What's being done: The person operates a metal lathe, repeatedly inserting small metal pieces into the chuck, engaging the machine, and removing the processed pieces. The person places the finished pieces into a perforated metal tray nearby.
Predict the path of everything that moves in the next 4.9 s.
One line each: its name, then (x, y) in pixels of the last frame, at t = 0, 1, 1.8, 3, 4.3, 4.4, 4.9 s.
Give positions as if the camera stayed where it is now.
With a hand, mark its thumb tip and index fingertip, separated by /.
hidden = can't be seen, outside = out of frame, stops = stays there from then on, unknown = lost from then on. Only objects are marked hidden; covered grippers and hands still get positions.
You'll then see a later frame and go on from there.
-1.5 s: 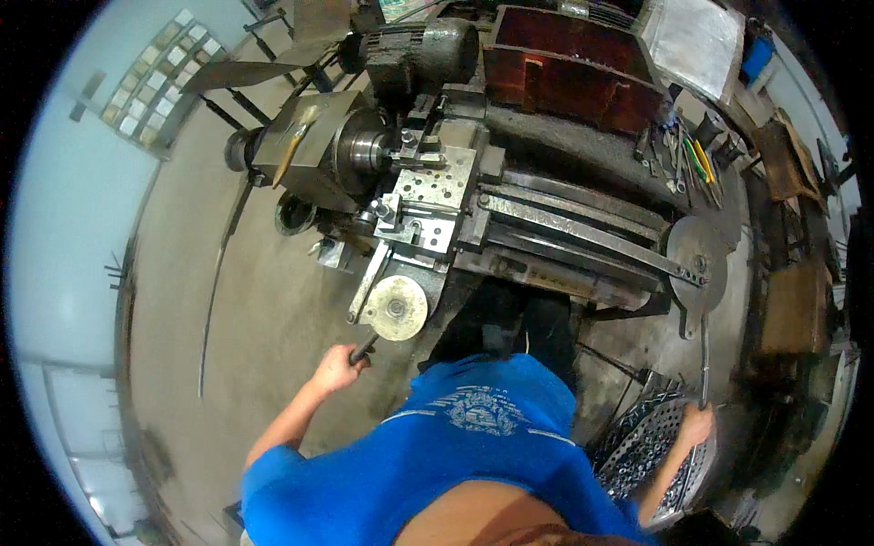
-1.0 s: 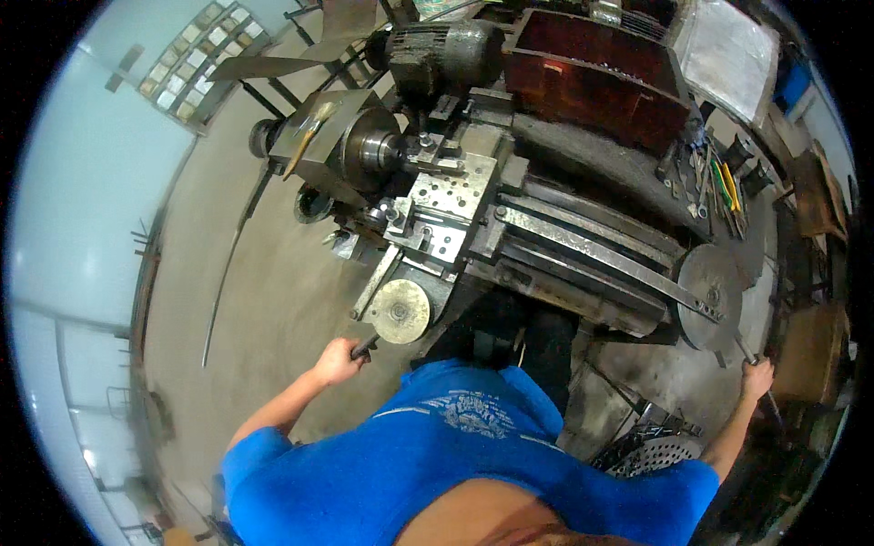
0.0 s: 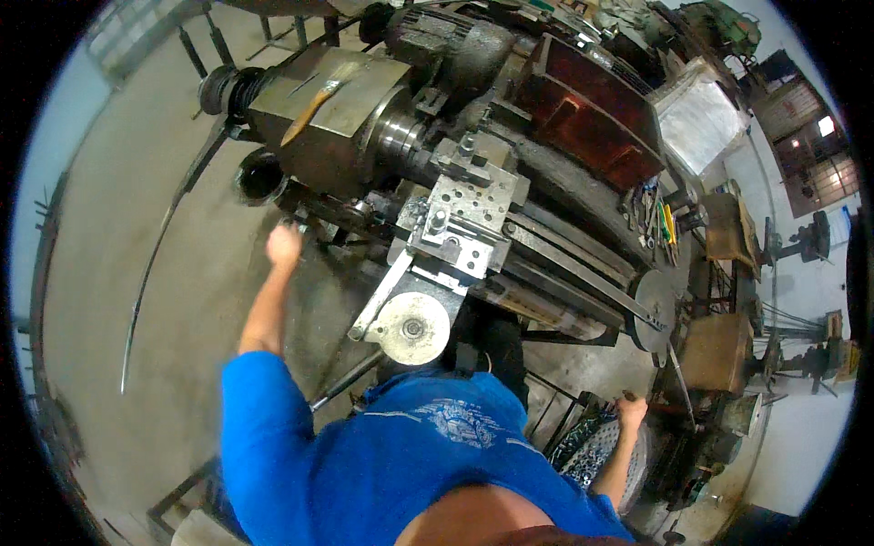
long curved steel clamping lever: (160, 235) (169, 228) (200, 218) (196, 200) (178, 290) stops
small metal switch handle: (296, 225) (279, 238) stops
small metal nut: (430, 154) (411, 136) (615, 80) hidden hidden hidden hidden
small metal nut: hidden hidden hidden (634, 434) (506, 238) (465, 210) (425, 151)
left hand: (297, 225)/(286, 234) (144, 264)/(149, 283) (205, 256)/(203, 258) (198, 251)/(189, 254) (509, 243)/(490, 243) (466, 214)/(451, 215) (169, 274)/(166, 278)
right hand: (623, 400)/(629, 391) (417, 149)/(417, 138) (609, 99)/(608, 84) (628, 435)/(633, 431) (521, 293)/(506, 259) (489, 257)/(469, 229) (442, 166)/(432, 152)

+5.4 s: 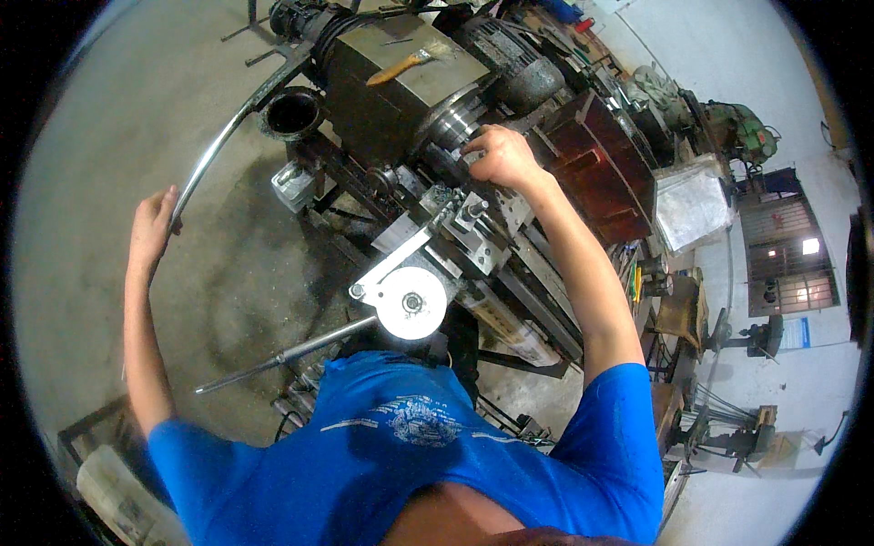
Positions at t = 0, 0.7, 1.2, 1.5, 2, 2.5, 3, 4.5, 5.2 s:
long curved steel clamping lever: (195, 177) (199, 166) (174, 102) (197, 91) (196, 109) stops
steel feed lever with bright round disc: (300, 351) (300, 351) (300, 351) (300, 351) (300, 351) (300, 351) (323, 336) (315, 345) (315, 345)
steel feed lever with dark round disc: (618, 428) (618, 428) (618, 428) (618, 428) (618, 428) (613, 420) (597, 427) (616, 418) (617, 428)
lathe carriage with perforated tool plate: (497, 214) (497, 214) (497, 214) (497, 214) (497, 214) (463, 194) (477, 202) (467, 201) (491, 208)
small metal switch handle: (283, 183) (283, 183) (283, 183) (283, 183) (281, 169) (292, 171) (292, 171) (292, 171) (299, 172)
left hand: (173, 184)/(173, 214) (183, 200)/(171, 207) (129, 133)/(127, 132) (166, 124)/(163, 107) (270, 173)/(273, 161) (241, 235)/(236, 217) (316, 348)/(309, 329) (290, 227)/(286, 221) (297, 177)/(287, 180)
right hand: (482, 169)/(470, 152) (475, 165)/(468, 151) (477, 169)/(475, 157) (480, 172)/(475, 151) (593, 360)/(600, 344) (599, 426)/(610, 415) (587, 434)/(593, 437) (603, 418)/(619, 416) (590, 409)/(598, 398)

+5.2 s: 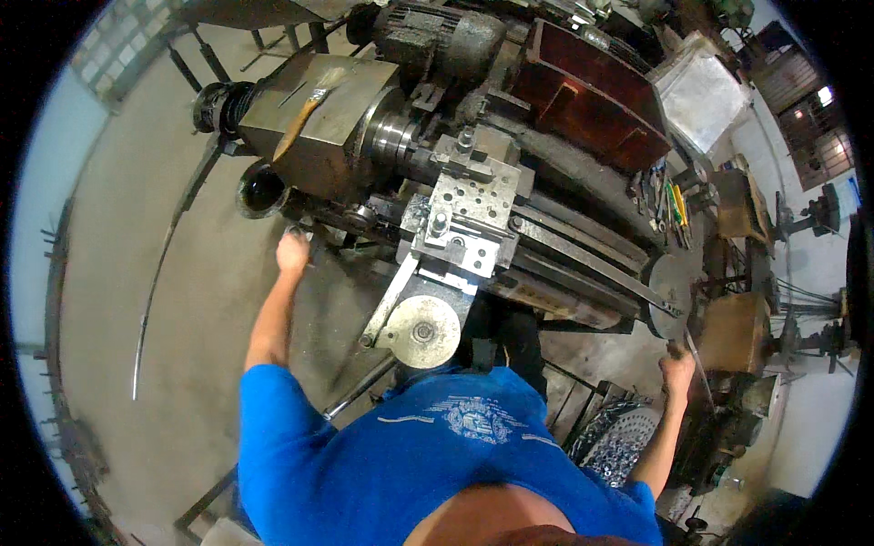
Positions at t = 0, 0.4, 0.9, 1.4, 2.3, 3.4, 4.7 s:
long curved steel clamping lever: (169, 235) (169, 235) (177, 245) (201, 255) (208, 188) (197, 283) (197, 283)
small metal switch handle: (298, 233) (284, 246) stops
small metal nut: (426, 152) (426, 152) (405, 140) (516, 96) hidden hidden hidden
small metal nut: hidden hidden hidden hidden (639, 438) (616, 288) (425, 151)
left hand: (301, 235)/(294, 241) (287, 246)/(276, 239) (164, 280)/(159, 292) (209, 293)/(204, 297) (205, 246)/(209, 240) (444, 249)/(439, 217) (180, 303)/(178, 292)
right hand: (666, 359)/(672, 344) (604, 208)/(597, 173) (415, 158)/(417, 141) (520, 101)/(520, 91) (636, 439)/(637, 439) (606, 340)/(612, 301) (440, 163)/(428, 152)

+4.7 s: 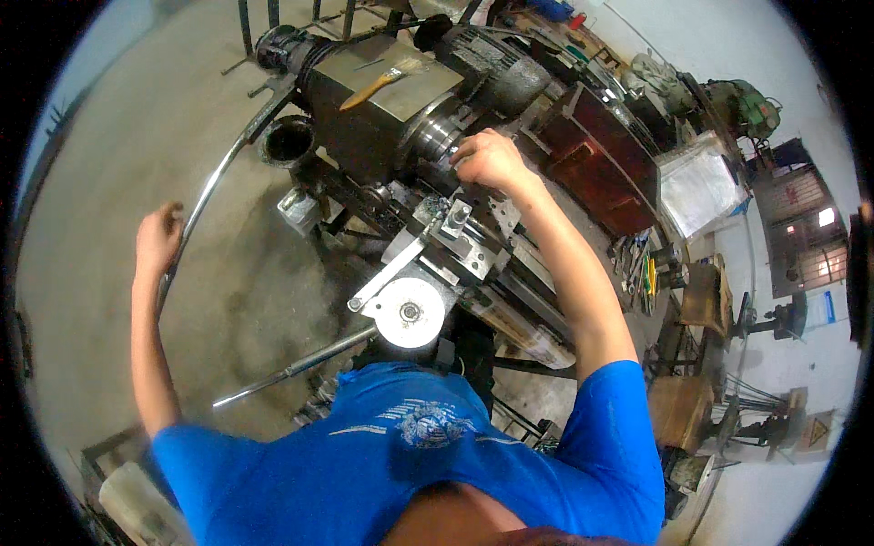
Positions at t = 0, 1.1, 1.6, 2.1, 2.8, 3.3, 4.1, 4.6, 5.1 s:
long curved steel clamping lever: (205, 194) (171, 156) (181, 153) stops
steel feed lever with bright round disc: (303, 364) (303, 364) (303, 364) (303, 364) (313, 355) (326, 339) (312, 351) stops
steel feed lever with dark round disc: (650, 430) (650, 430) (650, 430) (650, 430) (627, 424) (606, 428) (642, 408) (644, 426) (644, 426)
lathe carriage with perforated tool plate: (489, 221) (489, 221) (489, 221) (489, 221) (469, 203) (481, 204) (507, 216) (473, 215) (473, 215)
left hand: (176, 210)/(177, 200) (145, 177)/(146, 176) (258, 199)/(248, 192) (273, 202)/(272, 195) (323, 355)/(319, 338) (325, 348)/(325, 344) (324, 347)/(324, 345) (286, 201)/(276, 191) (294, 203)/(286, 194)
right hand: (464, 172)/(455, 160) (469, 172)/(465, 160) (560, 208)/(559, 186) (633, 381)/(638, 370) (620, 429)/(626, 427) (590, 439)/(601, 438) (638, 407)/(648, 407) (584, 432)/(597, 427) (616, 385)/(620, 372)

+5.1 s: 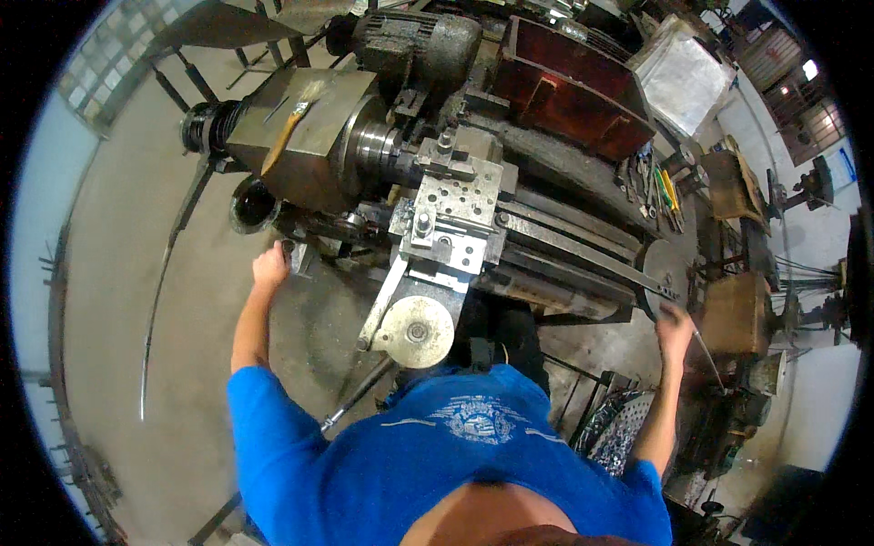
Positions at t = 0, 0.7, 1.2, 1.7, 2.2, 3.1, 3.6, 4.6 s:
long curved steel clamping lever: (168, 255) (169, 269) (180, 279) (199, 276) (196, 257) (202, 199) (194, 219) (189, 218)
small metal nut: (408, 158) (384, 146) (394, 150) (452, 97) hidden hidden hidden hidden
left hand: (289, 254)/(278, 249) (160, 302)/(160, 312) (182, 312)/(180, 334) (211, 334)/(198, 333) (208, 278)/(205, 280) (207, 262)/(210, 265) stops
right hand: (665, 320)/(666, 304) (400, 165)/(400, 151) (403, 161)/(410, 149) (458, 110)/(466, 104) (621, 147)/(622, 132) (651, 426)/(658, 427) (651, 417)/(650, 423) (640, 429)/(645, 420)

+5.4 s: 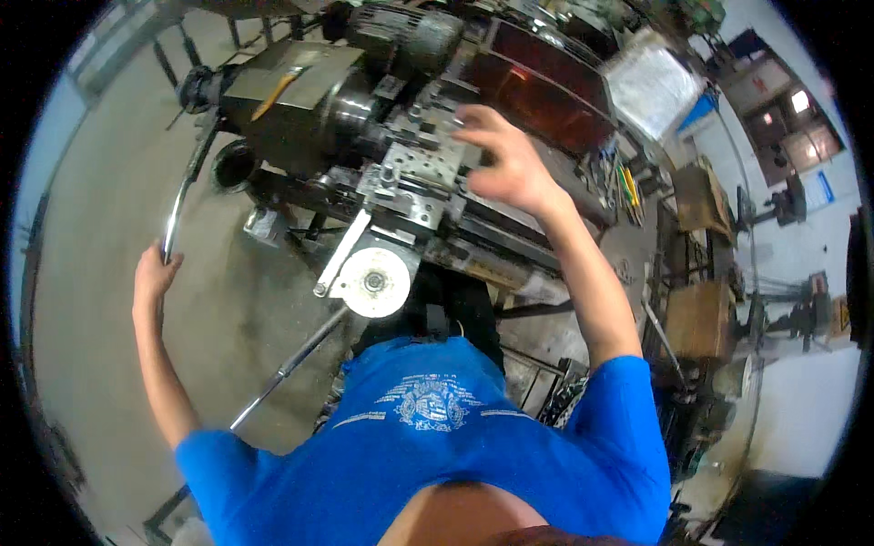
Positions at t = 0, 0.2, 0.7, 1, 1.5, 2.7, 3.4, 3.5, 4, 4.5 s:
long curved steel clamping lever: (173, 218) (161, 236) (159, 243) (158, 244) (131, 218) (138, 213) stops
steel feed lever with dark round disc: (665, 344) hidden hidden hidden hidden (668, 339) (646, 344) (637, 338) (639, 336) (632, 327)
small metal nut: (457, 121) (378, 109) (366, 117) (365, 113) (374, 107) (376, 123) (376, 123) (376, 123) hidden hidden
left hand: (175, 254)/(162, 244) (173, 304)/(158, 292) (168, 299)/(156, 296) (167, 298)/(157, 301) (110, 272)/(108, 267) (239, 234)/(233, 227) (250, 308)/(246, 297) (255, 313)/(249, 300) (236, 318)/(230, 304) (242, 315)/(237, 302)
right hand: (478, 180)/(459, 133) (391, 140)/(389, 122) (369, 133)/(370, 126) (362, 116)/(373, 115) (372, 108)/(379, 109) (634, 312)/(638, 299) (639, 347)/(645, 345) (632, 358)/(639, 356) (625, 360)/(632, 364) (625, 339)/(636, 338)

